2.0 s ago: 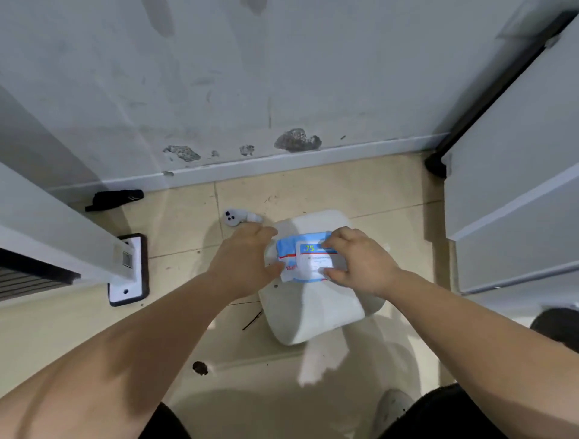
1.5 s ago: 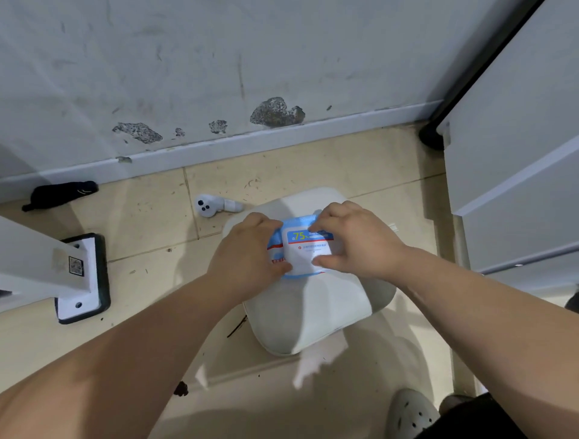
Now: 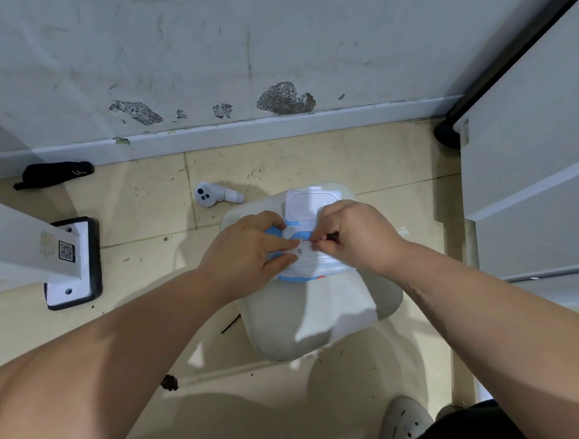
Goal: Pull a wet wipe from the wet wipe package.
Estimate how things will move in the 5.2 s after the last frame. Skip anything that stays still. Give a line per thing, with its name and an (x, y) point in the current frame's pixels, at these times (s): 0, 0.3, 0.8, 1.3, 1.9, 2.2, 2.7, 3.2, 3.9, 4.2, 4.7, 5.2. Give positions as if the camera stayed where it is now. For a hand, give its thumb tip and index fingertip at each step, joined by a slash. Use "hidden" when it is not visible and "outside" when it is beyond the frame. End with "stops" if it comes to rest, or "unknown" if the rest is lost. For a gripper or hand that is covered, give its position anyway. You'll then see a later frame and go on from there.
blue and white wet wipe package: (309, 252) (307, 253) (308, 253) (310, 250) (313, 249) (310, 251) (310, 253) (317, 253) (322, 251) (330, 258) (340, 262) (339, 260)
white wet wipe: hidden hidden hidden hidden (314, 239) (307, 241) (308, 246) (323, 219) (359, 178) (379, 168) (405, 237) (386, 235)
left hand: (295, 253)/(296, 243) (290, 261)/(293, 248) (292, 254)/(295, 238) (289, 251)/(294, 234) (289, 250)/(293, 235) (289, 250)/(295, 234) (294, 254)/(299, 233) (292, 253)/(298, 236) (292, 261)/(295, 246) (302, 236)/(296, 219) (294, 244)/(313, 238) (318, 234)/(329, 216)
right hand: (315, 243)/(314, 245) (314, 242)/(317, 251) (316, 233)/(321, 240) (311, 241)/(314, 238) (331, 230)/(332, 233) (314, 240)/(309, 236) (316, 248)/(314, 244) (340, 199)/(340, 202) (418, 95)/(413, 110) (439, 101)/(433, 118) (387, 183)/(388, 193) (353, 187)/(356, 194)

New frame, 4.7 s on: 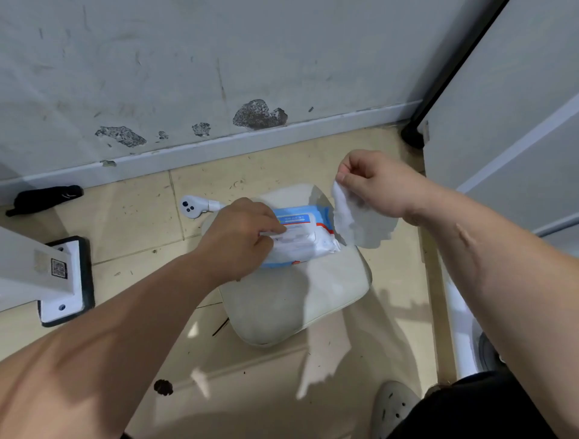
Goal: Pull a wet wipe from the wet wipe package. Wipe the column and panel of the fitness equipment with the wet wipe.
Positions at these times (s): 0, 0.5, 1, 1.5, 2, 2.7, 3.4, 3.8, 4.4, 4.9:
blue and white wet wipe package: (292, 236) (283, 228) hidden hidden hidden hidden hidden hidden hidden hidden
white wet wipe: (360, 220) (340, 218) outside hidden hidden hidden hidden hidden hidden hidden
left hand: (265, 235)/(283, 230) (283, 223)/(293, 208) outside unknown
right hand: (340, 175)/(341, 183) (309, 179)/(311, 185) outside unknown

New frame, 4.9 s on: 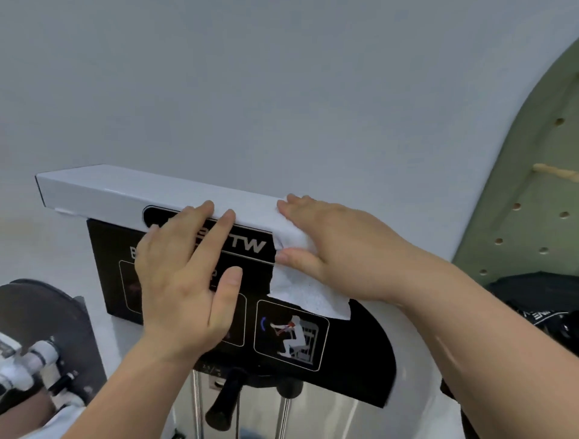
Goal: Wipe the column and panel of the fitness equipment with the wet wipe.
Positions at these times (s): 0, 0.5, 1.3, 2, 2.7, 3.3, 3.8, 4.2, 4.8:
white wet wipe: (306, 276) (317, 281) (288, 276) (243, 262) (116, 226) (90, 223) (87, 247) (94, 269) (82, 252)
left hand: (232, 256)/(223, 214) (200, 253)/(200, 212) (164, 238)/(175, 204) (130, 257)/(134, 217) (66, 278)/(76, 241) (59, 283)/(77, 251) (68, 309)/(85, 279) (79, 321)/(96, 295) (76, 323)/(86, 299)
right hand: (276, 248)/(276, 193) (301, 261)/(309, 212) (264, 246)/(277, 201) (207, 234)/(220, 186) (82, 210)/(77, 160) (67, 214)/(50, 161) (74, 261)/(38, 190) (87, 282)/(47, 223) (71, 263)/(32, 202)

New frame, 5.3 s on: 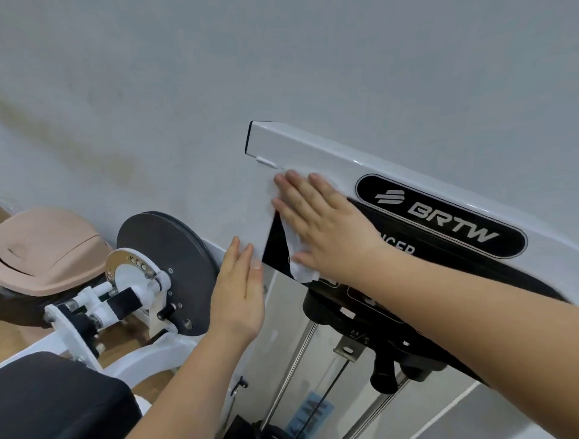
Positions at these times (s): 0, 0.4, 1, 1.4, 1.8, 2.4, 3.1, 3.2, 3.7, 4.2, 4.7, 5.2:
white wet wipe: (300, 234) (338, 280) (413, 289) (432, 330) (508, 337) (551, 387) (577, 432) (551, 418) (549, 424) (572, 406) outside outside
left hand: (256, 259)/(250, 240) (296, 257)/(289, 228) (344, 274)/(340, 235) (398, 293)/(395, 249) (461, 317)/(454, 268) (564, 388)/(541, 326) outside outside outside outside outside outside
right hand: (285, 244)/(274, 185) (322, 298)/(314, 243) (400, 300)/(397, 245) (425, 348)/(417, 293) (489, 338)/(512, 284) (524, 387)/(578, 344) (557, 423)/outside (556, 411)/(573, 377) (558, 420)/(563, 383) (549, 401)/outside (569, 370)/outside outside

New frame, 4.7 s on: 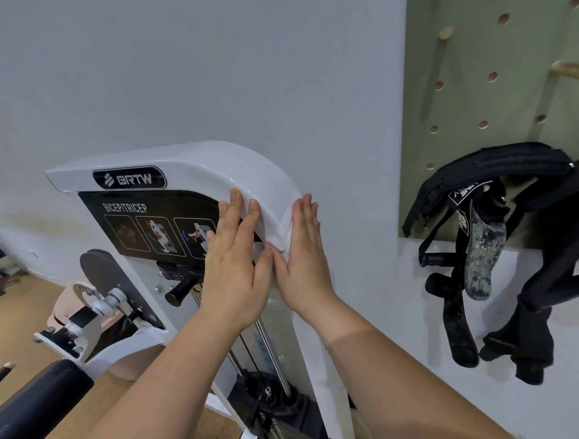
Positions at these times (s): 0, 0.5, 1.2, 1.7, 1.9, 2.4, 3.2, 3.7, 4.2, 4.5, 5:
white wet wipe: (286, 232) (289, 216) (296, 243) (306, 272) (311, 301) (314, 304) (329, 337) (331, 354) (331, 359) (325, 346) (329, 356)
left hand: (264, 246)/(251, 201) (270, 243)/(253, 201) (254, 253)/(253, 210) (284, 321)/(289, 282) (296, 334)/(296, 295) (305, 348)/(300, 307) (314, 361)/(302, 329) (302, 365)/(306, 332) (302, 368)/(306, 332) (302, 368)/(307, 334) (305, 372)/(301, 344)
right hand: (268, 239)/(302, 198) (272, 214)/(304, 190) (300, 219)/(314, 204) (304, 254)/(320, 235) (305, 297)/(321, 266) (314, 308)/(322, 272) (329, 353)/(333, 306) (328, 371)/(334, 322) (326, 376)/(333, 327) (326, 368)/(328, 307) (332, 374)/(335, 322)

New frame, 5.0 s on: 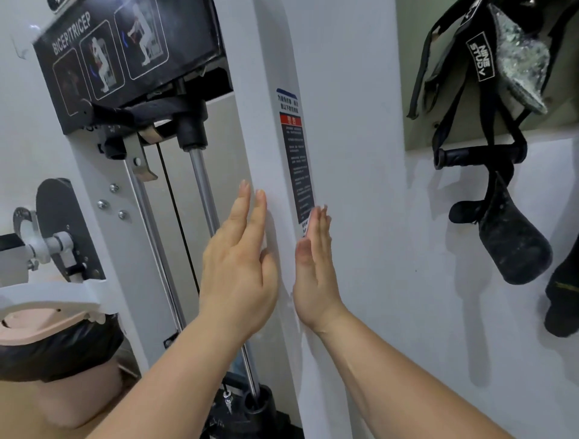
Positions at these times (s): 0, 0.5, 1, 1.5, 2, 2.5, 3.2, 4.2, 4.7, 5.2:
white wet wipe: (306, 240) (327, 314) (338, 361) (339, 372) (341, 386) outside outside outside outside outside
left hand: (263, 249)/(258, 190) (287, 379)/(294, 328) (283, 404)/(297, 349) (274, 403)/(297, 351) (270, 408)/(299, 352) outside/(318, 417) outside outside outside outside
right hand: (304, 238)/(319, 209) (324, 326)/(336, 294) (336, 367)/(348, 342) (334, 377)/(348, 351) (334, 395)/(348, 365) outside/(355, 427) outside outside outside outside

